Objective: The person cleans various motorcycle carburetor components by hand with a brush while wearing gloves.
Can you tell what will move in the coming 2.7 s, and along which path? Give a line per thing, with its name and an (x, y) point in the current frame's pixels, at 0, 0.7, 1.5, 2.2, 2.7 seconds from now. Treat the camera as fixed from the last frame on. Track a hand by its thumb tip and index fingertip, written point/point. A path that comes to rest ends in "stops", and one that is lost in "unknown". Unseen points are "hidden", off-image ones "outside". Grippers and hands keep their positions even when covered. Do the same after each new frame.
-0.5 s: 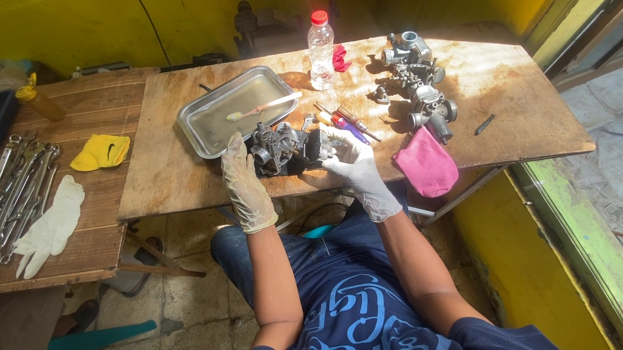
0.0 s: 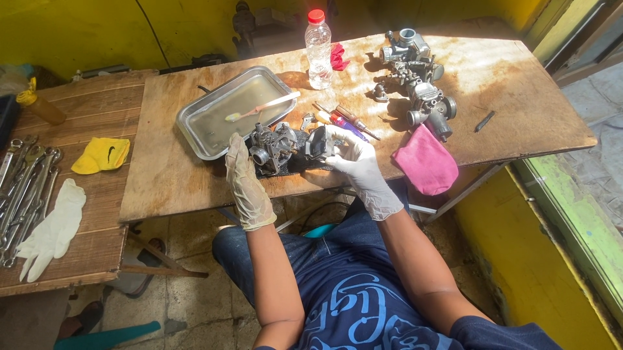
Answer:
carburetor float bowl: (320, 143) (335, 135) (339, 133) (336, 135) (334, 138)
left hand: (252, 154)/(238, 137) (237, 154)/(233, 138) (253, 154)/(238, 141) (270, 154)/(248, 136) (271, 155)/(255, 138)
right hand: (319, 160)/(326, 129) (335, 152)/(339, 118) (343, 147)/(345, 115) (343, 148)/(345, 118) (338, 155)/(341, 119)

